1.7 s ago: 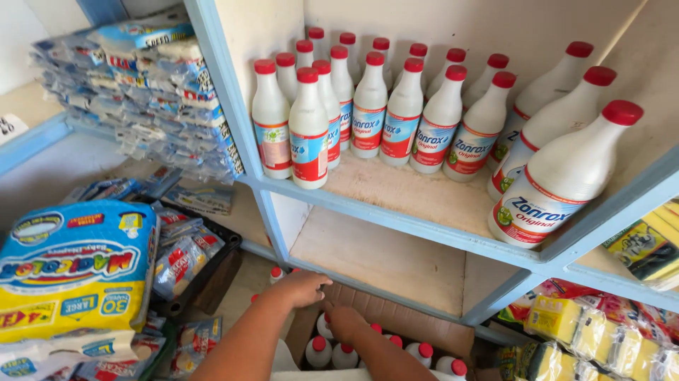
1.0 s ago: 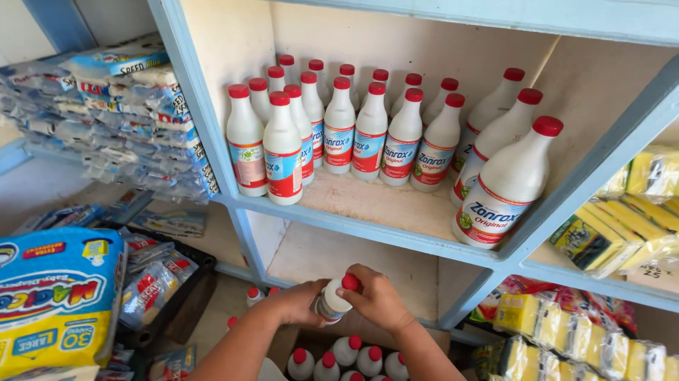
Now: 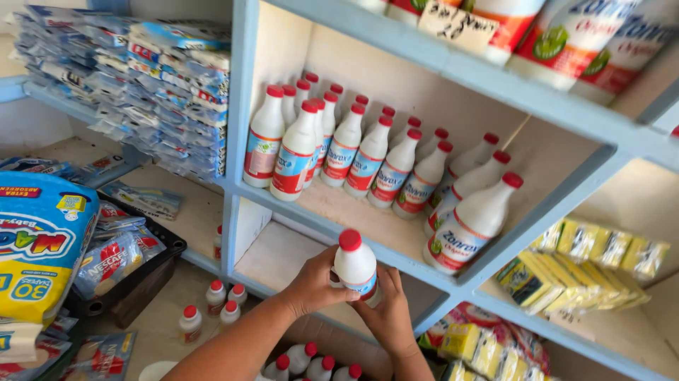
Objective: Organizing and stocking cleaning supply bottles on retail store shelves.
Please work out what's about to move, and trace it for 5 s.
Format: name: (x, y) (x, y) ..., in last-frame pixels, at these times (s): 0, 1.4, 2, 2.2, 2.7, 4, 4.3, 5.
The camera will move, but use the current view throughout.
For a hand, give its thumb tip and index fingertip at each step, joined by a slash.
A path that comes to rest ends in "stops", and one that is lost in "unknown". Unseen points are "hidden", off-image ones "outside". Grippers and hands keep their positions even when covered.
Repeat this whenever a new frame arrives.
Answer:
white Zonrox bleach bottle with red cap: (356, 268) (343, 165) (338, 162) (340, 162) (336, 162) (335, 153) (335, 153) (338, 161)
left hand: (357, 295)/(357, 253) (334, 227)/(336, 193) (338, 229)/(333, 198) (338, 228)/(330, 198) (335, 227)/(328, 199) (340, 220)/(333, 205) (340, 221)/(334, 205) (333, 242)/(341, 225)
right hand: (350, 301)/(370, 262) (333, 199)/(345, 184) (335, 200)/(344, 185) (333, 200)/(341, 190) (332, 199)/(341, 191) (330, 187)/(337, 181) (330, 188)/(338, 183) (348, 262)/(351, 255)

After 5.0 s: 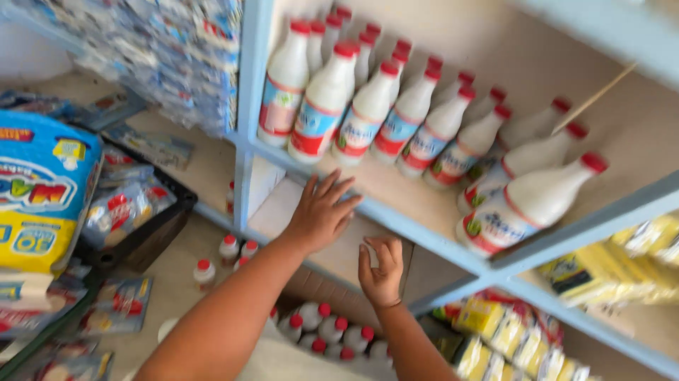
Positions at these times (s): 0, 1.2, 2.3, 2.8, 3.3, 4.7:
white Zonrox bleach bottle with red cap: hidden (324, 300) (395, 253) (407, 237) (431, 226) (365, 139)
left hand: (349, 218)/(359, 199) (339, 234)/(346, 231) (391, 283)/(392, 235) (414, 268)/(404, 211) (432, 256)/(422, 195) (346, 184)/(331, 145)
right hand: (366, 242)/(369, 236) (326, 295)/(328, 284) (399, 293)/(427, 263) (405, 264)/(441, 241) (411, 252)/(430, 232) (343, 186)/(353, 154)

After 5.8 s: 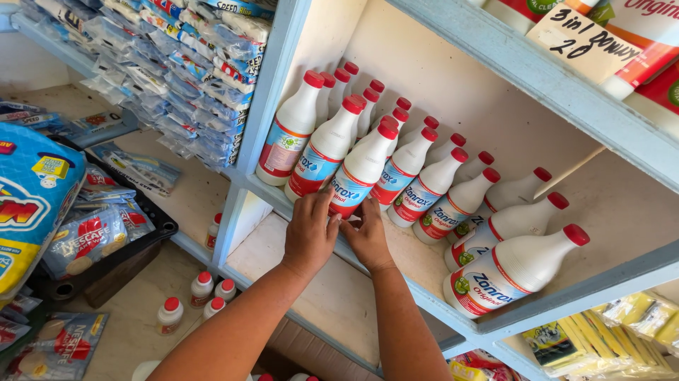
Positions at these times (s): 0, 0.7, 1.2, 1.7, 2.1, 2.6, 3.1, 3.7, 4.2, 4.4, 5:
white Zonrox bleach bottle with red cap: hidden hidden hidden hidden (248, 379) (276, 352) (331, 335) (371, 330) (416, 308) (412, 278) (404, 237)
left hand: (338, 218)/(329, 187) (339, 230)/(341, 204) (308, 328)/(315, 320) (241, 375)/(246, 362) (237, 378)/(239, 371) (278, 343)/(278, 344) (335, 309)/(337, 307) (360, 338)/(371, 295) (382, 349)/(387, 291) (389, 322)/(382, 269) (387, 277)/(372, 239)
right hand: (338, 222)/(350, 195) (342, 220)/(363, 189) (360, 309)/(370, 295) (352, 313)/(356, 301) (347, 316)/(349, 305) (326, 360)/(322, 325) (320, 367)/(322, 326) (376, 361)/(355, 314) (387, 337)/(401, 298) (395, 312)/(410, 268) (392, 270)/(400, 250)

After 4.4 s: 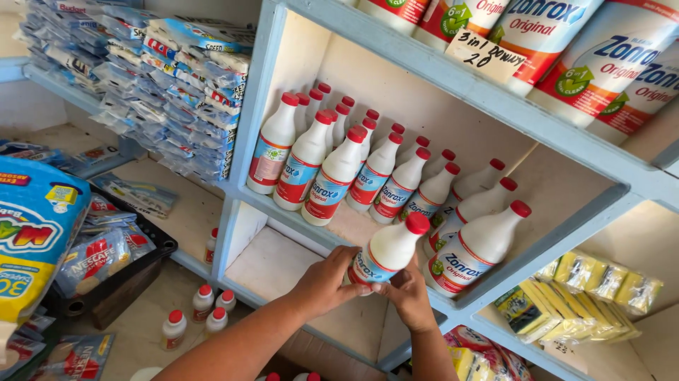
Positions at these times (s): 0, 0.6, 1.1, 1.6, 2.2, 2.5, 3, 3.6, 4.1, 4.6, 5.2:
white Zonrox bleach bottle with red cap: (384, 254) (377, 223) (379, 210) (375, 197) (364, 186) (368, 186) stops
white Zonrox bleach bottle with red cap: hidden hidden hidden hidden hidden hidden hidden hidden hidden (311, 370) (320, 357)
left hand: (369, 294)/(361, 252) (367, 260)/(351, 228) (359, 255)/(346, 219) (356, 241)/(346, 212) (350, 248)/(348, 214) (353, 248)/(350, 218) (354, 253)/(348, 224) (356, 255)/(351, 228) (350, 295)/(365, 279) (318, 319)/(328, 307) (309, 324)/(318, 313)
right hand: (373, 286)/(385, 249) (371, 254)/(377, 238) (359, 244)/(372, 232) (355, 233)/(373, 215) (353, 217)/(365, 202) (353, 218)/(370, 203) (349, 218)/(367, 205) (357, 215)/(381, 200) (325, 337)/(329, 316) (321, 376)/(313, 358) (331, 350)/(333, 341)

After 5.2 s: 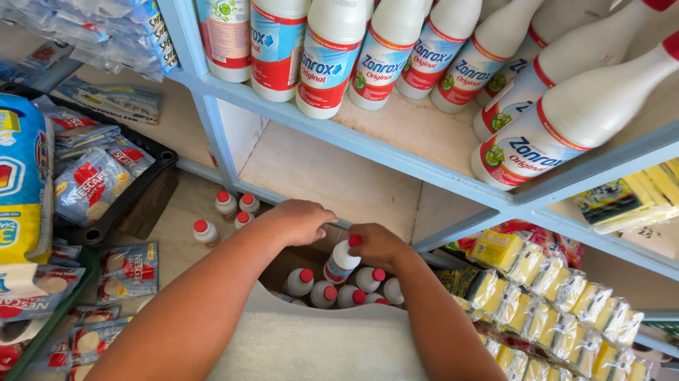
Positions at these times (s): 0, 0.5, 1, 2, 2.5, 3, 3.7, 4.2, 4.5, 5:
white Zonrox bleach bottle with red cap: (342, 261) (362, 253) (400, 240) (442, 105) (429, 85) (426, 67) (424, 61) (430, 66) stops
left hand: (323, 236)/(333, 222) (348, 275)/(358, 233) (389, 269)/(397, 207) (427, 146)/(409, 82) (410, 133)/(395, 82) (405, 137)/(401, 88) (411, 158)/(429, 133) (363, 249)/(376, 239) (359, 265)/(370, 251) (342, 271)/(352, 253)
right hand: (353, 255)/(354, 245) (387, 229)/(388, 224) (398, 280)/(423, 214) (412, 146)/(427, 110) (405, 132)/(418, 98) (400, 122)/(412, 101) (402, 119)/(419, 92) (425, 177)/(441, 163) (382, 226)/(386, 213) (349, 291)/(345, 273)

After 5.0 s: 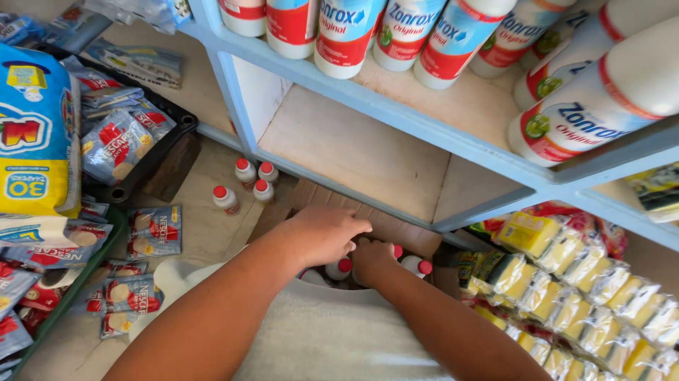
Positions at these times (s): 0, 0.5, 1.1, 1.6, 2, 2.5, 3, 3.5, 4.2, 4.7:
white Zonrox bleach bottle with red cap: hidden hidden hidden (306, 268) (298, 261) (295, 256) (363, 224) (397, 239) (471, 182) (517, 127)
left hand: (353, 250)/(365, 232) (326, 246)/(338, 226) (330, 239)/(340, 221) (332, 240)/(344, 225) (323, 226)/(336, 210) (316, 220)/(330, 203) (349, 249)/(369, 191) (387, 271)/(402, 215) (477, 238)/(476, 156) (511, 179)/(509, 99)
right hand: (359, 269)/(356, 251) (327, 254)/(325, 248) (301, 290)/(282, 277) (305, 291)/(288, 269) (302, 283)/(297, 266) (327, 252)/(320, 237) (407, 203)/(406, 190) (434, 231)/(456, 197) (444, 223)/(490, 190) (471, 180)/(511, 152)

